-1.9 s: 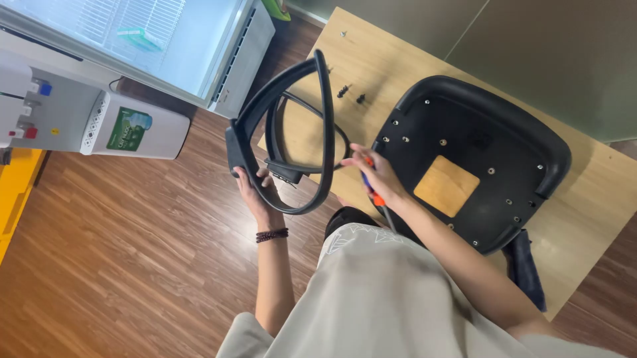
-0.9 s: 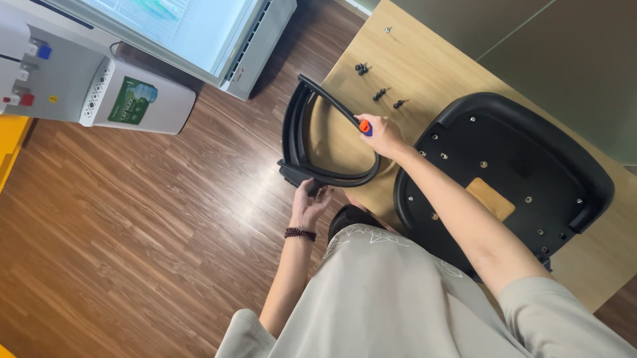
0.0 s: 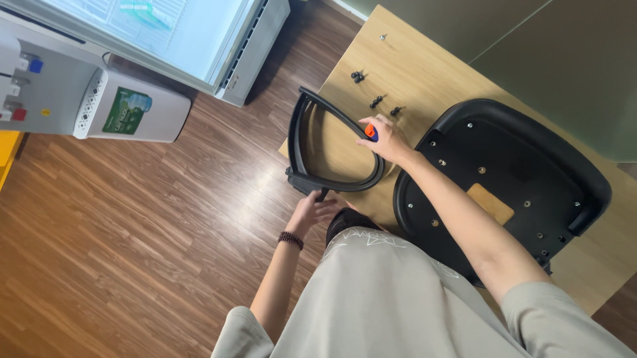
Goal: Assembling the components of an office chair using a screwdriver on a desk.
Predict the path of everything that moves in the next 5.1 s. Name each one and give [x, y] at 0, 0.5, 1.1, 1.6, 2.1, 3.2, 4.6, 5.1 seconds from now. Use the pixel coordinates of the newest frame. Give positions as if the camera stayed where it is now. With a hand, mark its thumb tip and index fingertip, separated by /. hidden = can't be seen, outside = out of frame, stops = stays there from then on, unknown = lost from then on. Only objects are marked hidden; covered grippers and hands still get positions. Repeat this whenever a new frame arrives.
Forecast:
orange and blue screwdriver: [371, 132] [378, 129] [575, 227] [518, 237] [543, 294] [572, 288] [635, 316] [618, 288]
black chair seat: [500, 187] [500, 187] [497, 195] [486, 197] [480, 201] [483, 191] [540, 239] [569, 252]
left hand: [317, 189]/[329, 194] [324, 175]/[322, 189] [410, 187]/[397, 160] [364, 169]/[357, 149] [414, 173]/[411, 149] [423, 139]/[408, 126] [490, 211]/[480, 178] [496, 250]/[524, 238]
right hand: [358, 142]/[362, 122] [367, 131]/[372, 109] [597, 218]/[616, 222] [536, 223]/[547, 228] [548, 271]/[549, 275] [569, 262]/[569, 267] [618, 298]/[625, 306] [612, 272]/[627, 277]

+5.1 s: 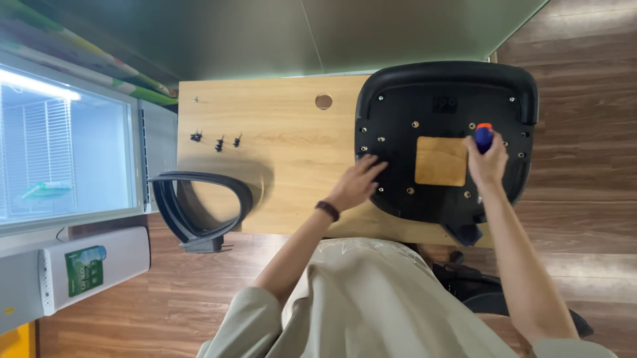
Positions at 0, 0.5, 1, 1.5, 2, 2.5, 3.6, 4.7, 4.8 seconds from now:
orange and blue screwdriver: [483, 144] [340, 160] [256, 174] [238, 174] [229, 169] [243, 144] [330, 165] [330, 116] [320, 114]
black chair seat: [444, 143] [436, 132] stops
black loop armrest with mounting plate: [203, 210] [203, 210] [201, 203] [209, 201] [184, 201] [203, 154] [301, 164] stops
left hand: [376, 185]/[385, 162] [219, 204]/[208, 191] [264, 207]/[249, 191] [262, 214]/[257, 192] [245, 216]/[242, 201] [273, 209]/[274, 194] [293, 215]/[291, 213] [315, 166]/[318, 168] [315, 164]/[322, 164]
right hand: [467, 137]/[484, 132] [326, 165]/[331, 164] [246, 184]/[256, 173] [240, 181]/[235, 169] [221, 183]/[226, 172] [226, 147]/[233, 132] [317, 127]/[315, 143] [321, 104]/[328, 94] [315, 109]/[322, 95]

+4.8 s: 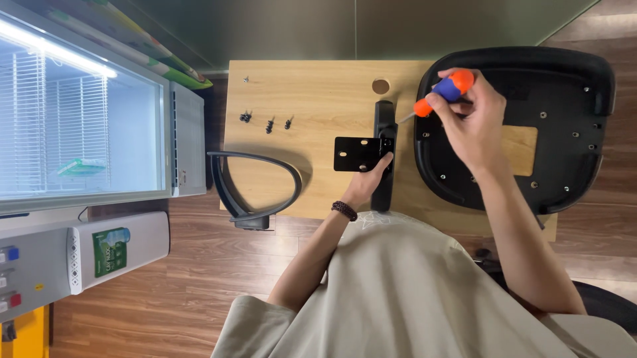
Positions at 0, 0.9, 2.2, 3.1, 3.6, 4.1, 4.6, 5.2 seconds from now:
orange and blue screwdriver: [434, 99] [412, 121] [411, 128] [403, 134] [404, 135] [407, 132] stops
right hand: [429, 94]/[439, 79] [399, 130]/[415, 94] [409, 142]/[400, 118] [403, 135]/[401, 117] [410, 136]/[405, 118] [416, 128]/[418, 113] [412, 131]/[413, 120] [411, 137]/[415, 119]

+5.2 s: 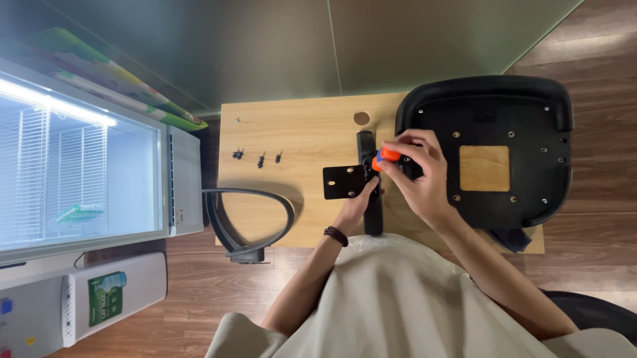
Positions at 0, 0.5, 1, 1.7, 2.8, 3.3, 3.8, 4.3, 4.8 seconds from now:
right hand: [385, 160]/[386, 144] [374, 169]/[369, 152] [372, 170]/[370, 150] [370, 168]/[371, 147] [365, 181]/[374, 159] [374, 176]/[377, 160] [373, 175]/[378, 160] [373, 176]/[381, 158] [381, 170]/[382, 156]

